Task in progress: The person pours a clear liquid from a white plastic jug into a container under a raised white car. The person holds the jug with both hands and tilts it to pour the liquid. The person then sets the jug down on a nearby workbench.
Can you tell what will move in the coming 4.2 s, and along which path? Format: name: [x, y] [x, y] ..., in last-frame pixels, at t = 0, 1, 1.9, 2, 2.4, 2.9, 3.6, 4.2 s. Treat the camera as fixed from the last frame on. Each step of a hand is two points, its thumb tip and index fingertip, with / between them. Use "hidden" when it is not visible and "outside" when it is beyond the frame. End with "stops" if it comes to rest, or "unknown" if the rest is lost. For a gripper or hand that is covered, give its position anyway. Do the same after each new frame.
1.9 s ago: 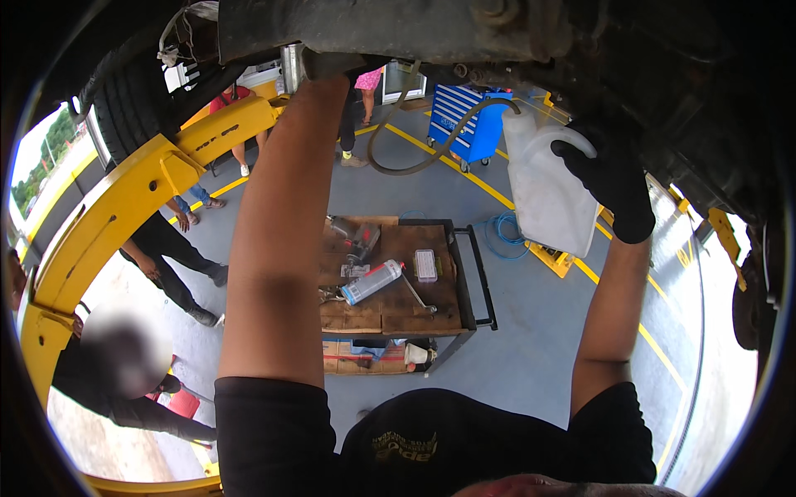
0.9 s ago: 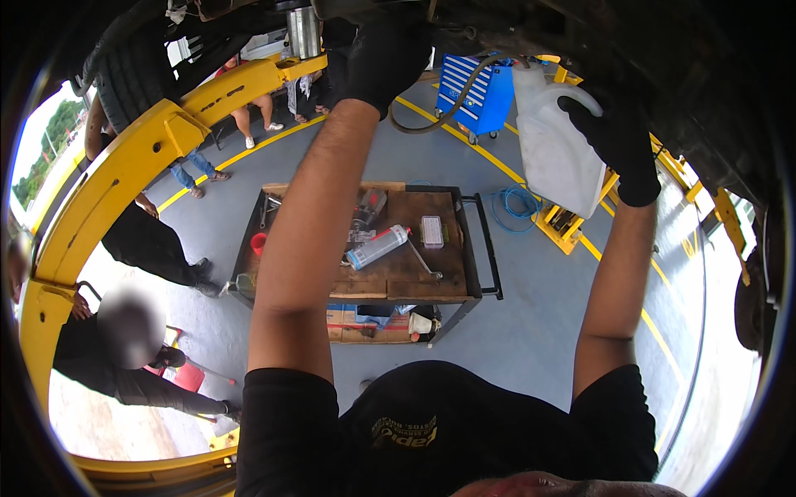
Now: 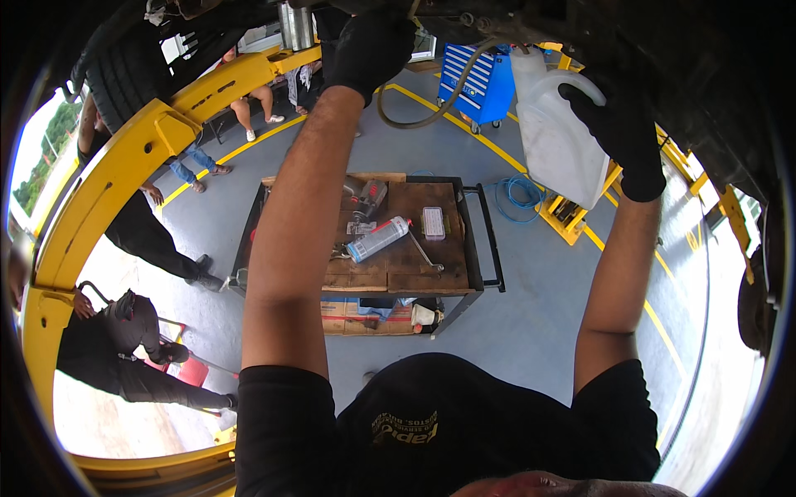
left hand: [392, 35]/[396, 28] outside [409, 31]/[403, 24] [409, 31]/[405, 26] [412, 35]/[404, 32] [415, 40]/[408, 42] [344, 51]/[326, 46] [154, 100]/[149, 98]

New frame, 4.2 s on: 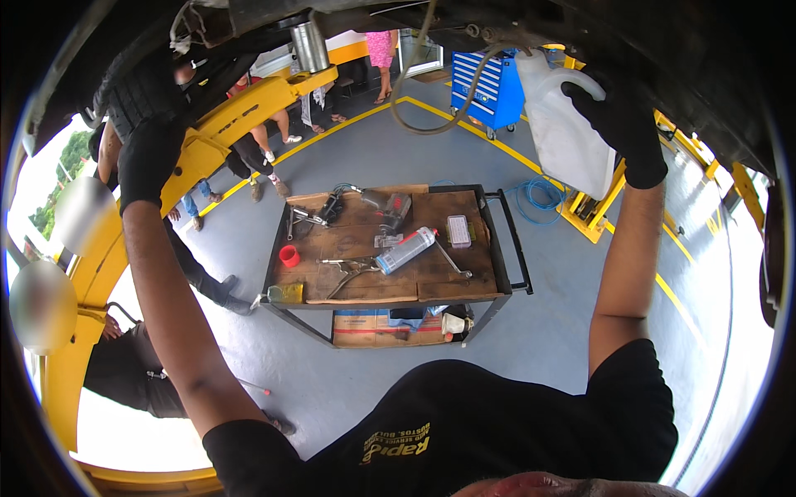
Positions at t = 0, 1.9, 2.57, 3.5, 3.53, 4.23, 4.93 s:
right hand: [573, 88]/[584, 69] [573, 94]/[594, 77] [574, 96]/[596, 57] [577, 93]/[594, 71] [576, 94]/[594, 71] [578, 88]/[589, 66] [570, 84]/[587, 62]

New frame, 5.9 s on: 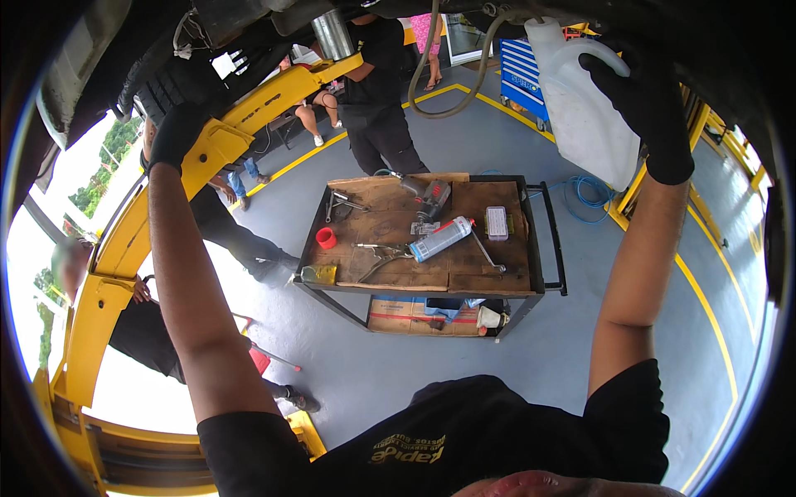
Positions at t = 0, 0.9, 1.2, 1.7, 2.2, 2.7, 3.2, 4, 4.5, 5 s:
left hand: [209, 108]/[211, 111] [212, 112]/[218, 107] [211, 113]/[221, 106] [212, 108]/[215, 109] [213, 106]/[217, 107] [205, 100]/[203, 98] [159, 317]/[123, 257] [159, 381]/[128, 300] [163, 168]/[179, 128] [247, 93]/[230, 79]
right hand: [590, 60]/[605, 39] [594, 63]/[607, 40] [598, 66]/[611, 36] [594, 68]/[615, 42] [592, 68]/[609, 39] [590, 67]/[604, 35] [583, 57]/[604, 46] [596, 58]/[610, 42] [603, 63]/[615, 48] [598, 58]/[611, 54]

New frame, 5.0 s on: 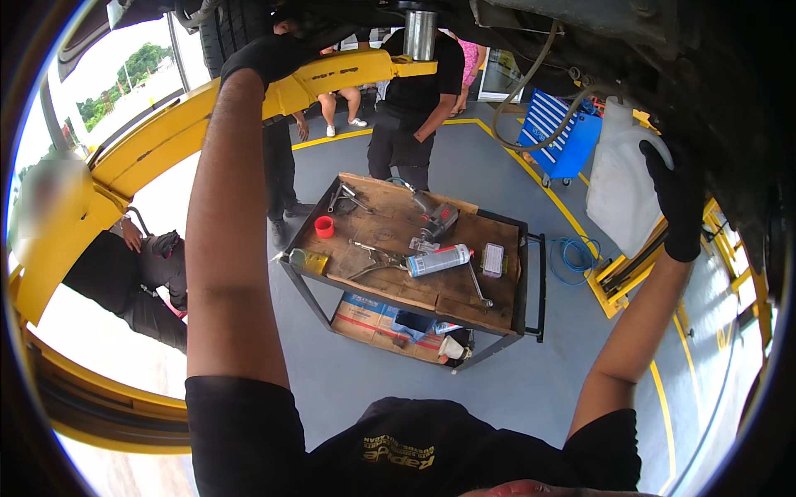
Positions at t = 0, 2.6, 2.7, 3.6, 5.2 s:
white plastic jug: [627, 179] hidden hidden [640, 202] [638, 191]
left hand: [314, 52]/[299, 32] [315, 51]/[298, 50] [313, 51]/[304, 50] [676, 151]/[675, 112] unknown

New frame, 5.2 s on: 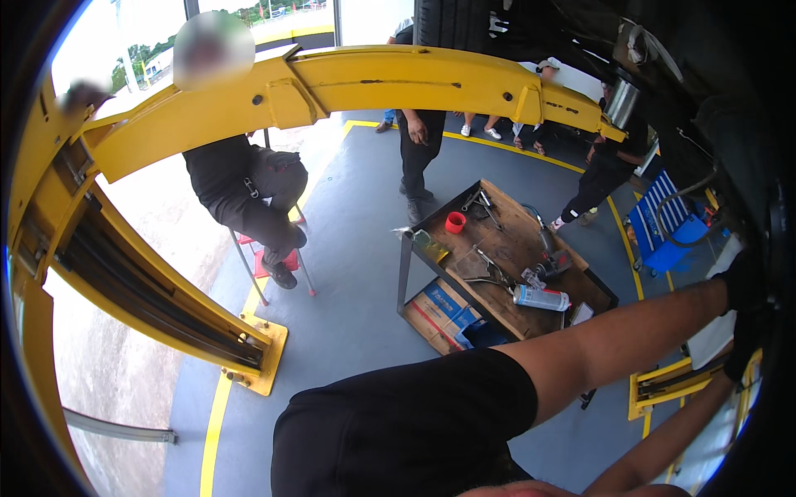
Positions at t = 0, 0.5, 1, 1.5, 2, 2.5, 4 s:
translucent brownish hose: [665, 226] [665, 226] [665, 226] [665, 226] [665, 226] [673, 245] hidden
right hand: [744, 291]/[760, 274] [742, 292]/[760, 277] [736, 275]/[747, 268] [734, 278]/[749, 271] [736, 279]/[750, 271] [737, 292]/[746, 283] [735, 290]/[747, 282]

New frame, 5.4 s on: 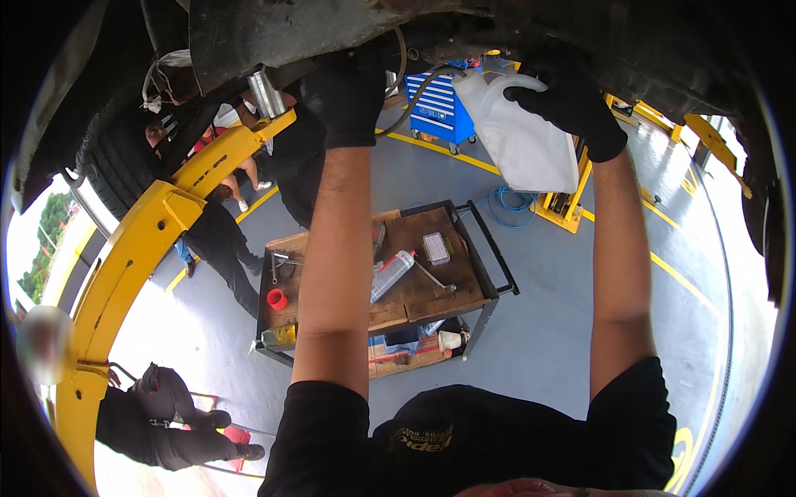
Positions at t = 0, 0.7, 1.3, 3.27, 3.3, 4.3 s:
white plastic jug: [521, 132] [516, 130] [517, 130] [475, 225] [461, 230] [259, 219]
translucent brownish hose: [383, 133] [373, 162] [373, 162] [312, 150] [297, 145] [333, 127]
left hand: [371, 52]/[360, 37] [313, 59]/[306, 36] [313, 58]/[313, 31] [314, 104]/[312, 76] [298, 124]/[294, 99] [260, 208]/[231, 184]
right hand: [511, 94]/[525, 72] [511, 97]/[522, 70] [512, 95]/[522, 69] [506, 194]/[513, 170] [490, 197]/[498, 173] [237, 249]/[239, 204]

